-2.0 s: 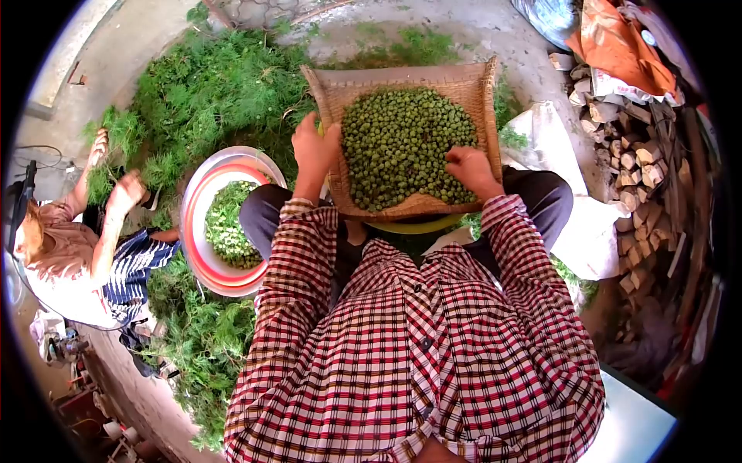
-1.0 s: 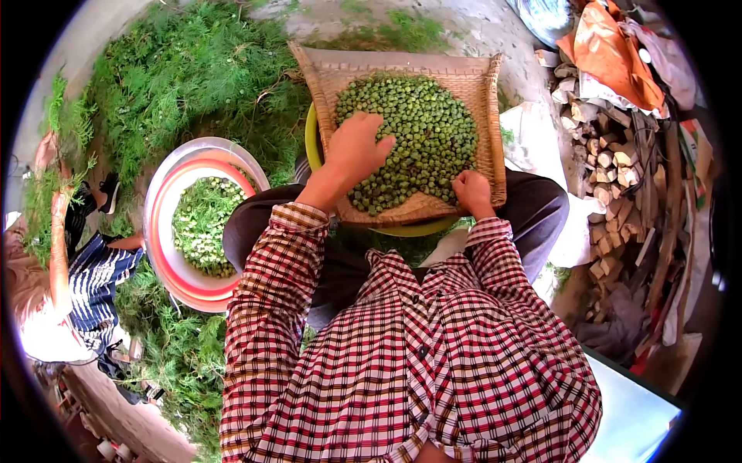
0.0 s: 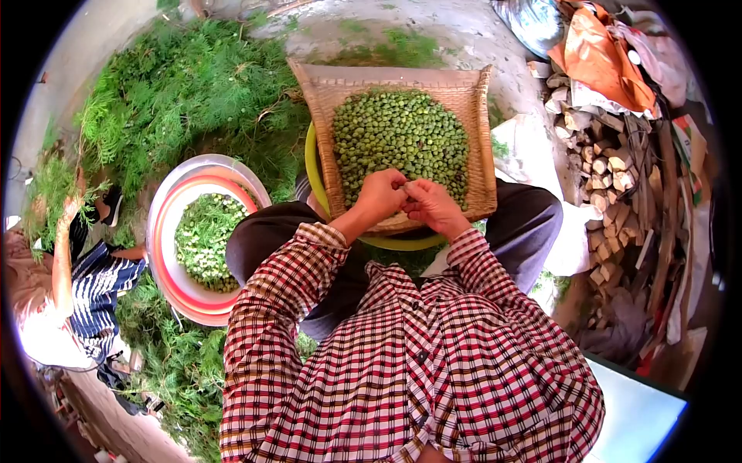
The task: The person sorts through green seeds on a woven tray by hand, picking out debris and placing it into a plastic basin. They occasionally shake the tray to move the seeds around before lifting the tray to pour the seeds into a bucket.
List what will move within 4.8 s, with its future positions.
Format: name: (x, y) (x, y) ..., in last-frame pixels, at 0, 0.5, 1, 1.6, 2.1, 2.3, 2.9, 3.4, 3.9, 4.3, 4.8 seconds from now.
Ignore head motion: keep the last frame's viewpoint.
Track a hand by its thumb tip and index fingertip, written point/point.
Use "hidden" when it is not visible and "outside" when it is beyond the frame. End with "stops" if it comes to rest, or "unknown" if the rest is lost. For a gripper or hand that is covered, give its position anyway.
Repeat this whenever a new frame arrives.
left hand: (404, 191)/(402, 186) (406, 198)/(404, 195) (385, 173)/(381, 162) (386, 158)/(381, 150) (390, 167)/(389, 166) (379, 156)/(376, 153) (377, 151)/(374, 149) (395, 171)/(393, 170) (382, 165)/(375, 157) (377, 159)/(369, 153) (373, 151)/(370, 148)
right hand: (410, 182)/(407, 191) (411, 192)/(409, 193) (431, 152)/(427, 152) (410, 154)/(413, 161) (416, 153)/(416, 159) (418, 152)/(416, 153) (401, 162)/(402, 165) (399, 167)/(399, 171) (421, 232)/(421, 226) (418, 209)/(418, 208) (402, 185)/(406, 185)

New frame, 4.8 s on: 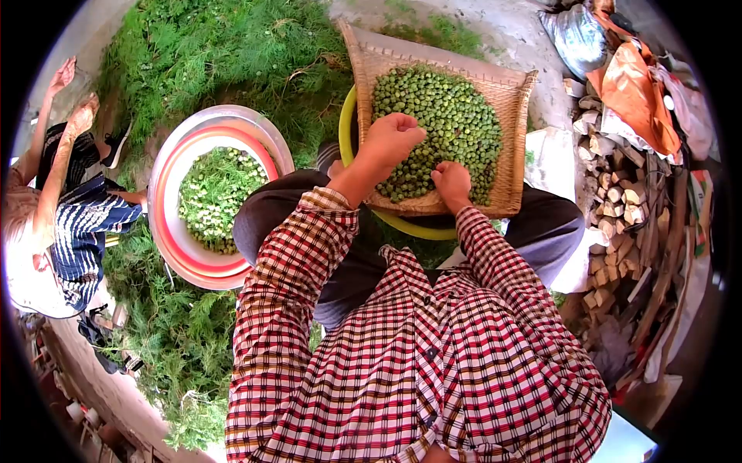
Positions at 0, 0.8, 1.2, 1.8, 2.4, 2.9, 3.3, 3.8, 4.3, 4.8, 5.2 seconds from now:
left hand: (424, 131)/(418, 126) (421, 124)/(416, 122) (420, 128)/(416, 125) (423, 130)/(419, 130) (438, 177)/(437, 178) (431, 163)/(423, 151) (427, 183)/(419, 168) (398, 221)/(408, 203) (399, 216)/(411, 204) stops
right hand: (433, 171)/(436, 172) (439, 176)/(441, 167) (436, 178)/(440, 178) (435, 179)/(438, 174) (439, 182)/(443, 182) (459, 232)/(459, 226) (470, 156)/(483, 131) (458, 109)/(474, 89) (421, 103)/(430, 92) (438, 172)/(440, 154) (469, 123)/(469, 116)

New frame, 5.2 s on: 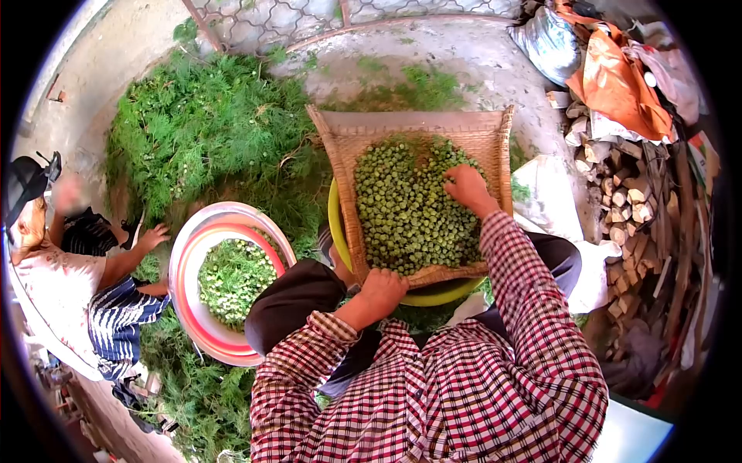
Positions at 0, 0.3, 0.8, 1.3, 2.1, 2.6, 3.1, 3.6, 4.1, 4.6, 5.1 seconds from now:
left hand: (393, 290)/(402, 279) (391, 290)/(400, 278) (393, 288)/(394, 282) (391, 288)/(392, 283) (390, 285)/(391, 282) (389, 287)/(389, 283) (390, 281)/(388, 278) (392, 280)/(394, 272) (407, 240)/(409, 232) (407, 236)/(408, 234) (411, 247)/(407, 234)
right hand: (448, 187)/(448, 179) (440, 173)/(443, 173) (449, 166)/(450, 170) (434, 171)/(442, 172) (419, 176)/(417, 173) (428, 175)/(428, 175) (413, 202)/(415, 203) (434, 201)/(437, 206) (411, 236)/(414, 242) (416, 224)/(417, 231) (450, 194)/(449, 198)

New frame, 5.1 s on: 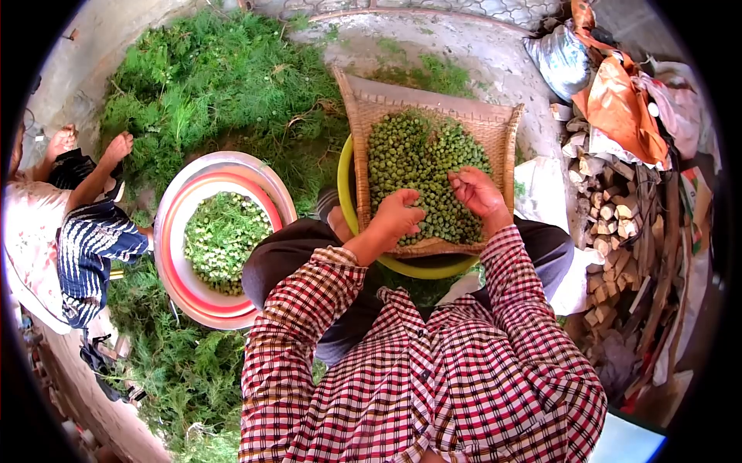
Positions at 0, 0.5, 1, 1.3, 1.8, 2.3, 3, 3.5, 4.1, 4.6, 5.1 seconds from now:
woven winnowing tray of green seeds: (431, 168) (431, 168) (431, 168) (431, 168) (431, 168) (431, 166) (431, 156) (431, 151) (434, 206) (444, 208) (455, 216)
left hand: (424, 209)/(420, 199) (431, 216)/(427, 213) (430, 203)/(420, 189) (430, 212)/(432, 209) (402, 197)/(393, 178) (352, 191)/(328, 189) (367, 179)/(364, 176) (357, 172)/(345, 162) (349, 232)/(337, 224) (346, 242)/(338, 236) (371, 250)/(359, 242)
right hand: (465, 167)/(463, 170) (428, 175)/(433, 175) (447, 188)/(447, 189) (442, 209)/(442, 211) (535, 193)/(532, 193) (515, 186)/(506, 192) (495, 188)/(495, 178) (495, 169)/(512, 158) (502, 225)/(517, 213) (509, 236)/(521, 228) (524, 244)/(537, 237)

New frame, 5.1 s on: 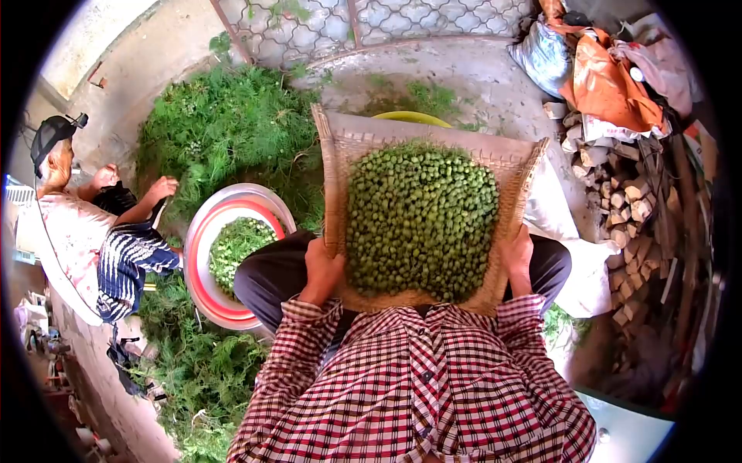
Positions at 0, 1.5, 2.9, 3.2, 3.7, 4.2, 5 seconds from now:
left hand: (344, 249)/(335, 243) (334, 243)/(328, 239) (340, 227)/(320, 209) (337, 221)/(327, 188) (383, 213)/(381, 196) (383, 221)/(380, 209) (377, 213)/(373, 209)
right hand: (503, 236)/(517, 227) (490, 231)/(505, 214) (482, 210)/(493, 200) (442, 185)/(451, 160) (409, 173)/(419, 153) (394, 184)/(400, 164) (396, 238)/(395, 218)

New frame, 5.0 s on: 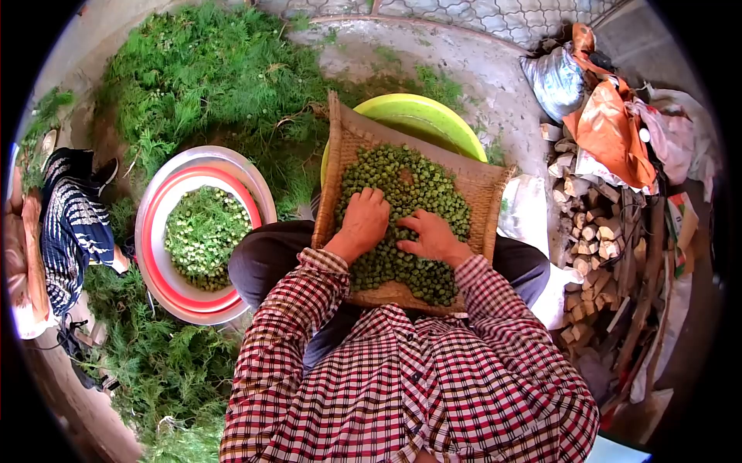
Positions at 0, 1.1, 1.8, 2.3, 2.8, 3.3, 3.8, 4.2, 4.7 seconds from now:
left hand: (384, 215)/(380, 210) (383, 218)/(379, 218) (385, 218)/(379, 217) (387, 218)/(380, 216) (390, 220)/(380, 216) (401, 213)/(396, 198) (400, 210)/(397, 208) (401, 217)/(397, 215) (400, 223)/(393, 222)
right hand: (401, 247)/(401, 223) (435, 189)/(436, 189) (420, 185)/(425, 186) (444, 184)/(442, 185) (434, 182)/(435, 182) (418, 192)/(417, 196) (402, 196)/(398, 198) (412, 196)/(405, 198) (402, 219)/(401, 218)

